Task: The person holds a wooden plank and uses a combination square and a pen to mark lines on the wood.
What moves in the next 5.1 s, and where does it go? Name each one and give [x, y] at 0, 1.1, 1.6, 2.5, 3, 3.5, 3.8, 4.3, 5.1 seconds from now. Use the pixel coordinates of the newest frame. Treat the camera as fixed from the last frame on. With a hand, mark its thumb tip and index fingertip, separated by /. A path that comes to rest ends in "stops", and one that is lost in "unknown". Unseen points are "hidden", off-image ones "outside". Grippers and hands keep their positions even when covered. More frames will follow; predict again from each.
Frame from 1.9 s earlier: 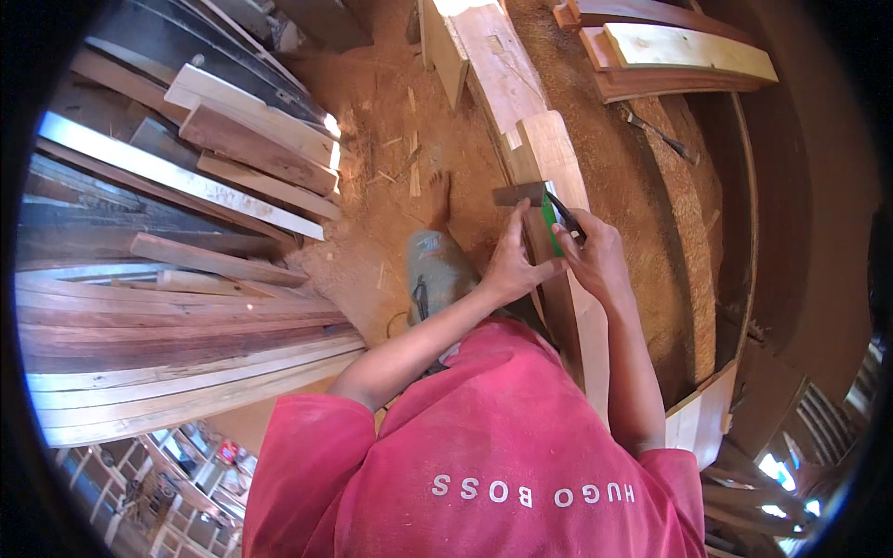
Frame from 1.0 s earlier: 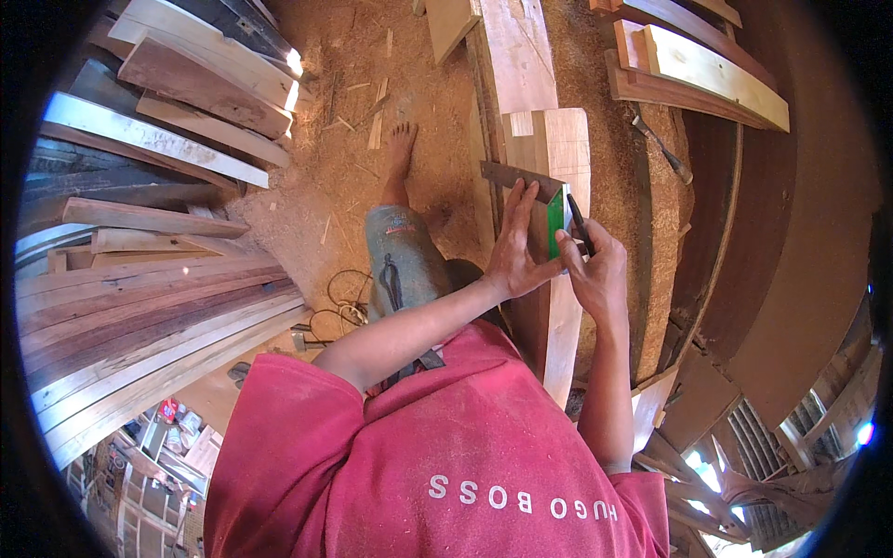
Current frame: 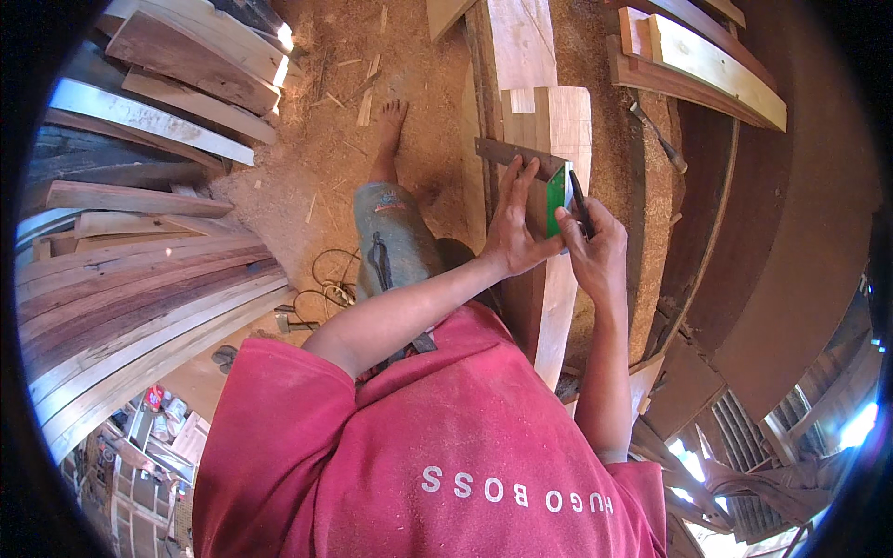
try square with green handle: [547, 172] [551, 180] [551, 193] [551, 181] [551, 189] [554, 176] [548, 167] stops
black pen: [580, 204] [469, 113] [466, 124] [474, 121] [467, 126] [488, 134] [579, 104] [591, 188] [590, 185]
right hand: [563, 213]/[572, 210] [473, 117]/[482, 105] [479, 132]/[478, 115] [487, 124]/[486, 118] [480, 129]/[479, 116] [499, 140]/[503, 131] [587, 122]/[590, 102] [565, 200]/[575, 200] [565, 192]/[577, 201]

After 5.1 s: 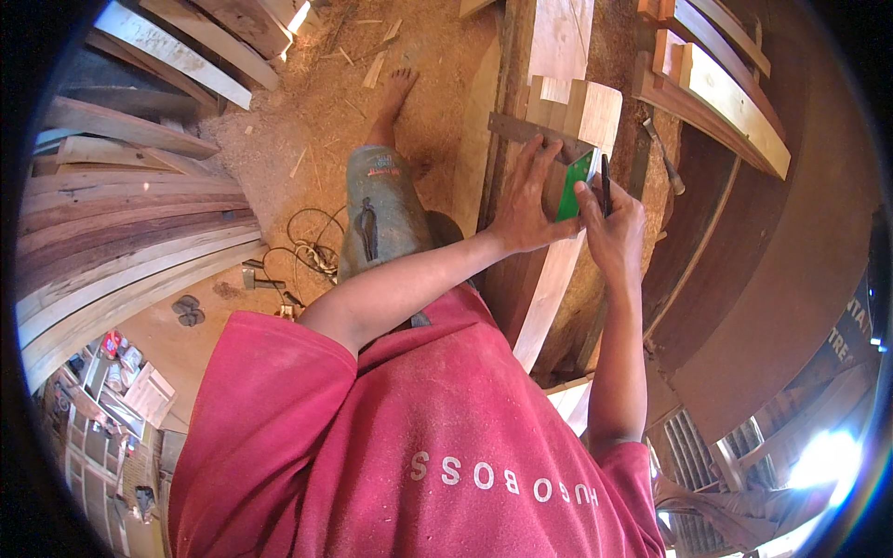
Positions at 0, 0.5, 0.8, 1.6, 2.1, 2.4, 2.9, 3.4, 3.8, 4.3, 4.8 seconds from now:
try square with green handle: [569, 156] [570, 156] [570, 155] [570, 174] [572, 175] [573, 176] [569, 158] [570, 157] [569, 162] [575, 134] [578, 131]
black pen: [606, 184] [607, 184] [607, 182] [496, 86] [489, 94] [495, 95] [580, 98] [605, 193] [605, 200] [612, 174] [613, 172]
right hand: [582, 186]/[589, 197] [582, 184]/[589, 196] [584, 183]/[590, 192] [499, 99]/[511, 83] [496, 104]/[503, 90] [505, 109]/[512, 94] [588, 109]/[604, 106] [578, 195]/[590, 195] [579, 199]/[588, 205] [586, 171]/[596, 180] [588, 165]/[597, 182]

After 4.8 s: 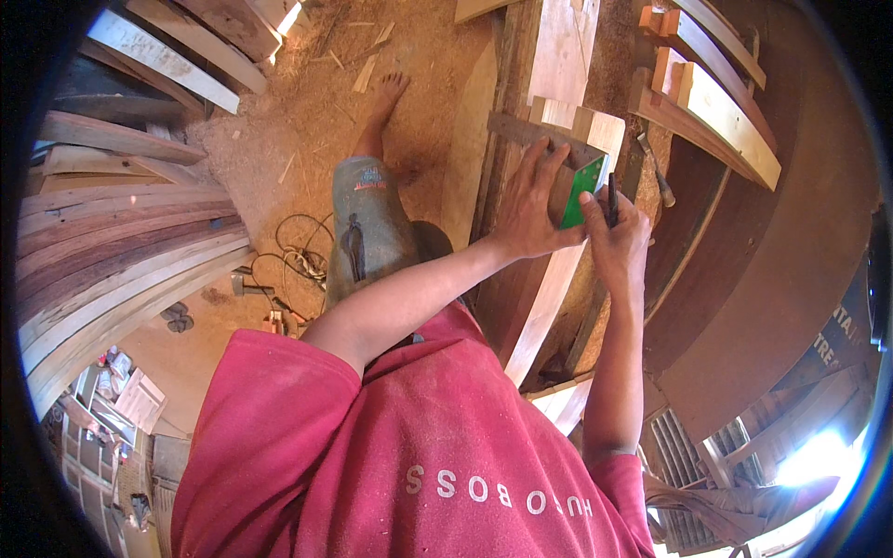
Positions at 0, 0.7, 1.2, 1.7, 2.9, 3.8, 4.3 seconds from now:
try square with green handle: [578, 158] [578, 159] [574, 159] [571, 177] [579, 173] [664, 319] [568, 428]
black pen: [611, 201] [612, 201] [548, 135] [487, 84] [517, 102] [608, 378] [512, 433]
pale wooden plank: [561, 268] [561, 268] [561, 268] [561, 268] [561, 268] [561, 268] [504, 244]
left hand: [589, 230]/[562, 147] [586, 230]/[561, 146] [586, 229]/[560, 144] [587, 229]/[562, 145] [588, 230]/[562, 145] [589, 372]/[629, 359] [491, 309]/[535, 312]
right hand: [587, 195]/[595, 209] [587, 194]/[594, 213] [594, 85]/[608, 89] [495, 96]/[505, 81] [521, 112]/[534, 98] [633, 365]/[622, 349] [546, 438]/[541, 431]

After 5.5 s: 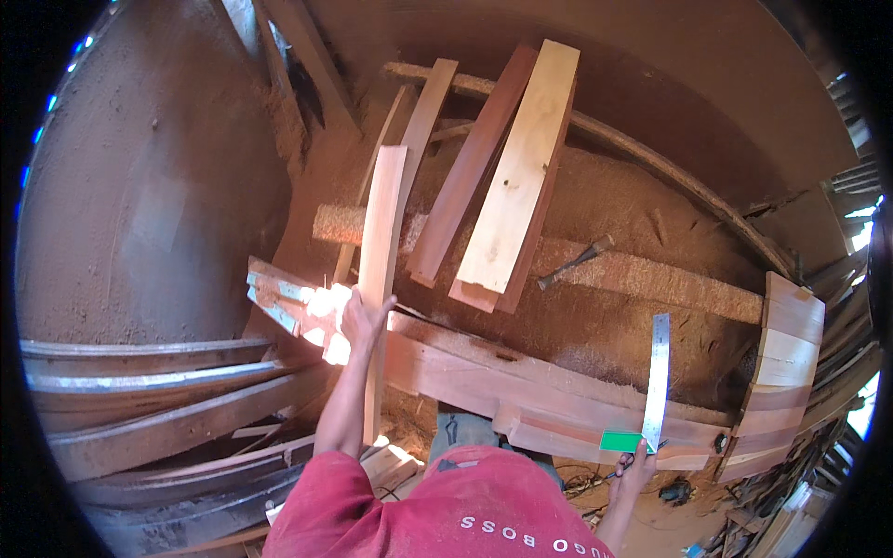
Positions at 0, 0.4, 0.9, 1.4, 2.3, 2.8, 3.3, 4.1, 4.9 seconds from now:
try square with green handle: [654, 412] [651, 418] [657, 455] [671, 532] [673, 474] [684, 461] [711, 501] [693, 449] [692, 448]
black pen: [624, 467] [617, 474] [633, 523] [643, 555] [658, 498] [676, 477] [691, 520] [674, 477] [677, 477]
pale wooden plank: [375, 279] [411, 150] [421, 164] stops
left hand: [394, 302]/[361, 295] [409, 144]/[376, 142] [536, 425]/[532, 417] [604, 456]/[613, 434] [627, 464]/[659, 436] [619, 451]/[653, 425] [617, 450]/[643, 418] [663, 479]/[686, 460] [666, 476]/[687, 461]
right hand: [646, 439]/[642, 440] [640, 449]/[636, 449] [646, 481]/[641, 479] [651, 549]/[645, 544] [662, 492]/[654, 490] [679, 476]/[671, 471] [702, 512]/[698, 508] [681, 469]/[672, 467] [679, 470]/[670, 472]

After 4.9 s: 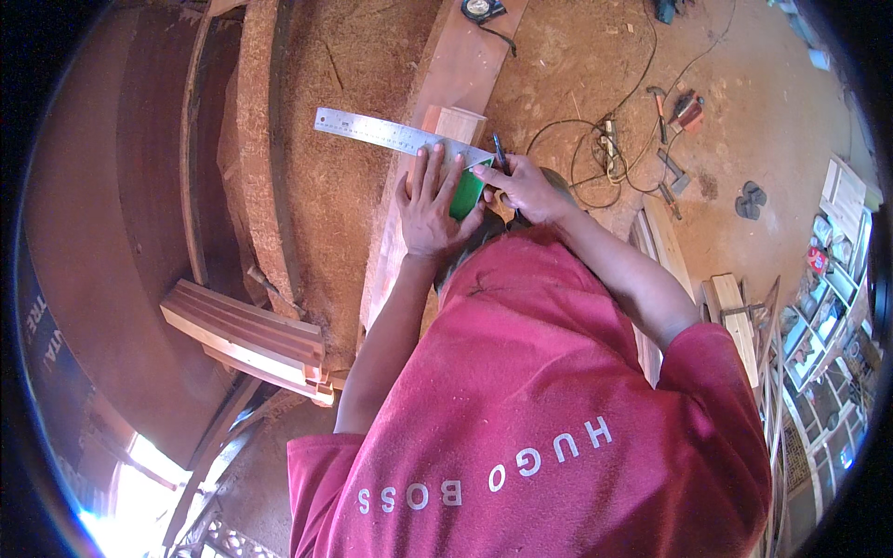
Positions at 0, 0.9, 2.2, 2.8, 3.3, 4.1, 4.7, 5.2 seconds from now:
try square with green handle: [433, 148] [432, 146] [422, 170] [429, 154] [442, 150] [360, 321] [396, 345] [380, 360]
black pen: [502, 160] [475, 117] [489, 176] [498, 159] [511, 150] [385, 305] [390, 292] [372, 293]
left hand: [480, 201]/[458, 155] [481, 203]/[461, 155] [473, 223]/[451, 181] [472, 210]/[455, 165] [468, 224]/[430, 185] [401, 316]/[379, 314] [409, 345]/[420, 340] [391, 358]/[407, 352]
right hand: [476, 171]/[480, 183] [470, 115]/[470, 112] [477, 181]/[490, 183] [471, 176]/[479, 176] [483, 165]/[484, 166] [387, 328]/[384, 310] [403, 294]/[377, 292] [385, 296]/[374, 291]

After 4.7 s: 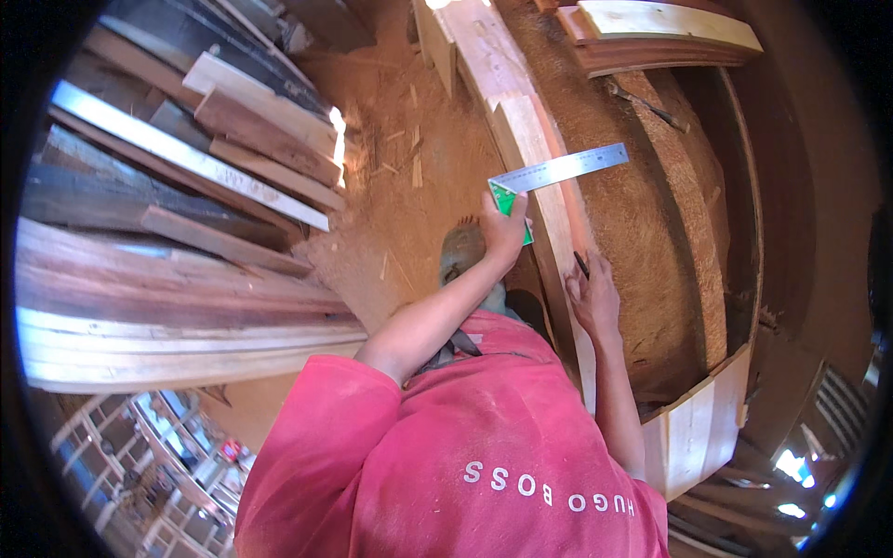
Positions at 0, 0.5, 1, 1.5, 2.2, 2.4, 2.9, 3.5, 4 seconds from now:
try square with green handle: [533, 179] [534, 135] [541, 141] [537, 139] stops
black pen: [582, 265] [597, 252] [608, 226] [615, 155] [594, 127] [581, 116] [552, 105] [579, 91] [557, 96]
left hand: [522, 192]/[511, 200] [527, 154]/[507, 162] [532, 158]/[511, 165] [528, 154]/[512, 161] [526, 150]/[509, 154] stops
right hand: [572, 276]/[592, 252] [585, 259]/[593, 247] [597, 229]/[604, 231] [610, 140]/[601, 155] [598, 110]/[586, 128] [581, 102]/[573, 118] [545, 93]/[544, 106] [570, 79]/[578, 93] [546, 86]/[554, 98]

